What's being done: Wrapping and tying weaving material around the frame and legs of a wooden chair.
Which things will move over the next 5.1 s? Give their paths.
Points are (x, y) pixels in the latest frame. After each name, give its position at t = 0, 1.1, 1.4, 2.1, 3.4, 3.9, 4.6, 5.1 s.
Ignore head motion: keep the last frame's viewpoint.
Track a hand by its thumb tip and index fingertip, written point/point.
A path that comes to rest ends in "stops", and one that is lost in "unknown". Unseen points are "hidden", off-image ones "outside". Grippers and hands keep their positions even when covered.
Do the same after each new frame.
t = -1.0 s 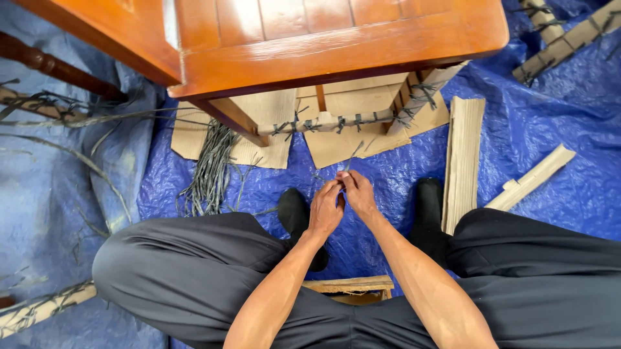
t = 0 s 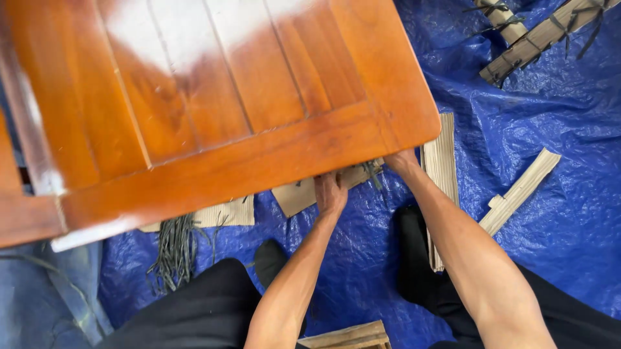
thin dark grey tying strip: hidden (365, 163) (363, 174) (360, 182) (359, 179) (361, 179) (363, 173) (368, 168)
left hand: (342, 174)/(333, 174) (347, 170)/(349, 173) (344, 184)/(346, 186) (350, 194)/(351, 194) (351, 183)/(351, 172) (357, 177)/(355, 172) (348, 166)/(349, 169) (340, 161)/(336, 161)
right hand: (383, 133)/(383, 122) (385, 158)/(385, 158) (380, 186)/(382, 183) (367, 189)/(367, 184) (363, 186)/(365, 179) (368, 182)/(370, 177) (375, 176)/(377, 176) (391, 168)/(391, 171)

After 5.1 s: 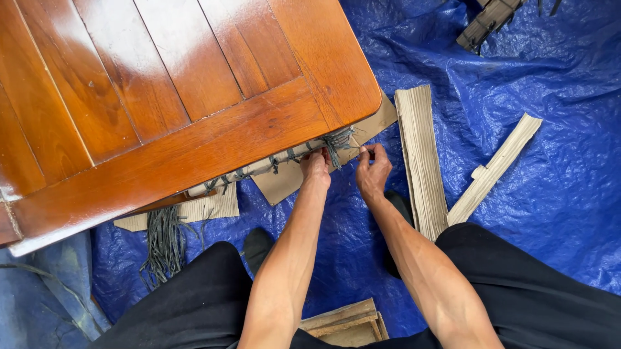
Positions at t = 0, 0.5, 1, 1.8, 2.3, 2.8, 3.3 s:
thin dark grey tying strip: (345, 148) (338, 151) (337, 149) (335, 163) (336, 159) stops
left hand: (320, 145)/(317, 145) (317, 149)/(313, 146) (330, 147)/(331, 150) (334, 151)/(335, 151) (333, 152)/(333, 151) (334, 154)/(332, 152) (327, 151)/(328, 152)
right hand: (364, 146)/(364, 150) (343, 150)/(348, 150) (346, 148)/(348, 151) (335, 160)/(333, 160) (340, 154)/(337, 152) stops

